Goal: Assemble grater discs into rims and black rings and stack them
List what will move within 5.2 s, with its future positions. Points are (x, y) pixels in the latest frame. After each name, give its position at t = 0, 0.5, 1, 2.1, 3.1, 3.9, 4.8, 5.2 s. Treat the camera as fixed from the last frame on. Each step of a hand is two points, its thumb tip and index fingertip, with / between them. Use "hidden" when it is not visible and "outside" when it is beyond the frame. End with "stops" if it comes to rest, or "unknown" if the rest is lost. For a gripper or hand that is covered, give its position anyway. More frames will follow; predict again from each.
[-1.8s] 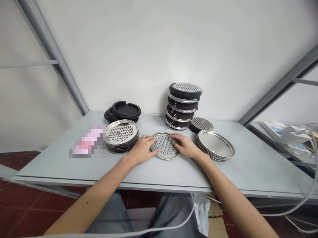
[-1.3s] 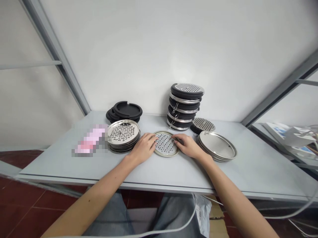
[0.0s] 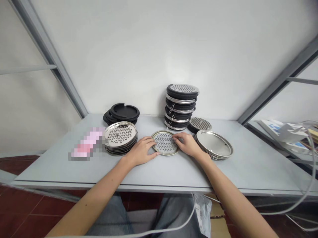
left hand: (159, 154)/(158, 144) (159, 157)/(159, 144) (159, 158)/(160, 145) (160, 156)/(160, 139) (163, 163)/(160, 139) (156, 148)/(157, 140) (156, 146)/(158, 139) (136, 128)/(122, 116)
right hand: (174, 138)/(171, 138) (168, 143)/(166, 135) (167, 146)/(165, 134) (166, 147)/(163, 136) (166, 143)/(164, 137) (168, 142)/(165, 138) (169, 140)/(167, 138) (170, 140)/(168, 137)

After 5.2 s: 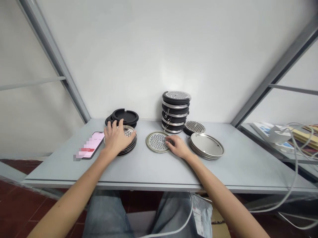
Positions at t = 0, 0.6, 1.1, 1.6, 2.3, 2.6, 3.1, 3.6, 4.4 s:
shiny perforated grater disc: (122, 136) (122, 135) (127, 133) (154, 135) (164, 123) (160, 127) (160, 129) (162, 132) (162, 136)
left hand: (134, 131)/(122, 120) (134, 140)/(123, 123) (140, 138)/(132, 119) (161, 149)/(160, 127) (158, 140)/(147, 121) (157, 140)/(145, 122) (154, 138)/(148, 126) (157, 142)/(151, 130) (160, 154)/(153, 131)
right hand: (166, 142)/(165, 139) (167, 141)/(165, 140) (167, 140)/(165, 138) (170, 135)/(164, 136) (175, 134)/(173, 130) (175, 135)/(172, 130) (175, 135)/(172, 130) (177, 135)/(173, 131) (176, 142)/(170, 138)

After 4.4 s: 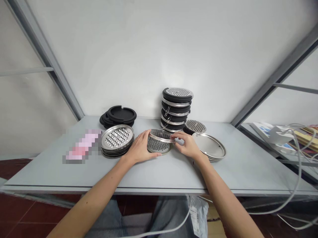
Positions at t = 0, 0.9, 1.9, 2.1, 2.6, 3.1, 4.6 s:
shiny perforated grater disc: (162, 136) (160, 142) (161, 143) stops
left hand: (159, 155)/(153, 130) (161, 155)/(155, 135) (161, 157)/(155, 135) (160, 159)/(155, 136) (159, 160)/(154, 137) stops
right hand: (177, 143)/(170, 138) (172, 153)/(164, 144) (171, 136)/(169, 132) (171, 136)/(169, 133) (169, 139)/(168, 136) (168, 140)/(166, 139) (168, 142)/(167, 139)

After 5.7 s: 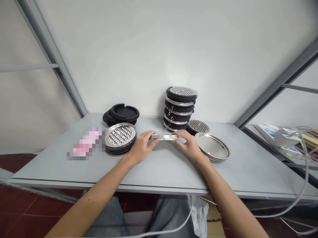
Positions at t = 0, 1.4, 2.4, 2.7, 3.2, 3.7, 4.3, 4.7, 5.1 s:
left hand: (157, 140)/(157, 133) (156, 141)/(161, 134) (156, 141)/(162, 135) (157, 141)/(161, 133) (158, 142)/(160, 130) (162, 147)/(168, 138) (157, 142)/(162, 133) (163, 148)/(168, 139) (159, 144)/(164, 136)

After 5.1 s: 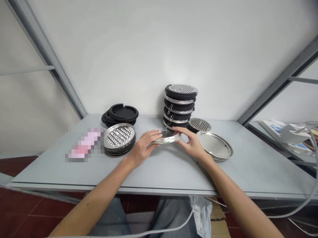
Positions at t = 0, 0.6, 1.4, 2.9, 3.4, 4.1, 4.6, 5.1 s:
round metal tray with perforated insert: (165, 139) (166, 137) (164, 137) (161, 142) (160, 143) (161, 145) (166, 147) (164, 147)
shiny perforated grater disc: (165, 136) (166, 133) (164, 133) (161, 139) (160, 140) (161, 143) (166, 144) (164, 144)
left hand: (158, 145)/(163, 136) (161, 145)/(161, 131) (158, 142)/(163, 135) (160, 147)/(155, 135) (158, 147)/(155, 135) (155, 147)/(156, 137) (159, 146)/(169, 139) (119, 118)/(120, 114)
right hand: (176, 139)/(173, 129) (177, 139)/(173, 133) (174, 138)/(172, 128) (169, 150)/(162, 144) (169, 147)/(164, 146) (165, 148)/(164, 136) (168, 146)/(165, 139) (169, 145)/(166, 137)

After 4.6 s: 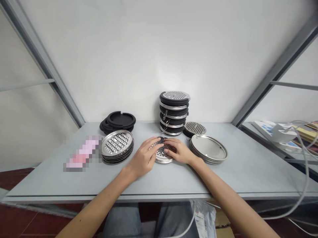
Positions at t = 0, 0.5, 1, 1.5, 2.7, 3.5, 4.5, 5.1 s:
round metal tray with perforated insert: (162, 151) (161, 152) (161, 152) (161, 151) (174, 137) (169, 146) (164, 149) (162, 149)
shiny perforated grater disc: (162, 149) (161, 148) (161, 149) (161, 149) (174, 134) (169, 143) (164, 146) (162, 147)
black notched ring holder: (121, 120) (122, 119) (121, 119) (105, 117) (157, 151) (157, 147) stops
left hand: (155, 152)/(165, 144) (116, 126)/(118, 121) (113, 125)/(112, 123) (98, 121)/(98, 119) (145, 159)/(152, 156) (152, 147)/(157, 138) (156, 160)/(155, 141) (156, 163)/(155, 145)
right hand: (165, 151)/(162, 144) (166, 150)/(162, 142) (167, 147)/(163, 140) (166, 169)/(161, 144) (184, 135)/(181, 131) (172, 156)/(167, 151) (171, 143)/(170, 138) (168, 151)/(167, 137)

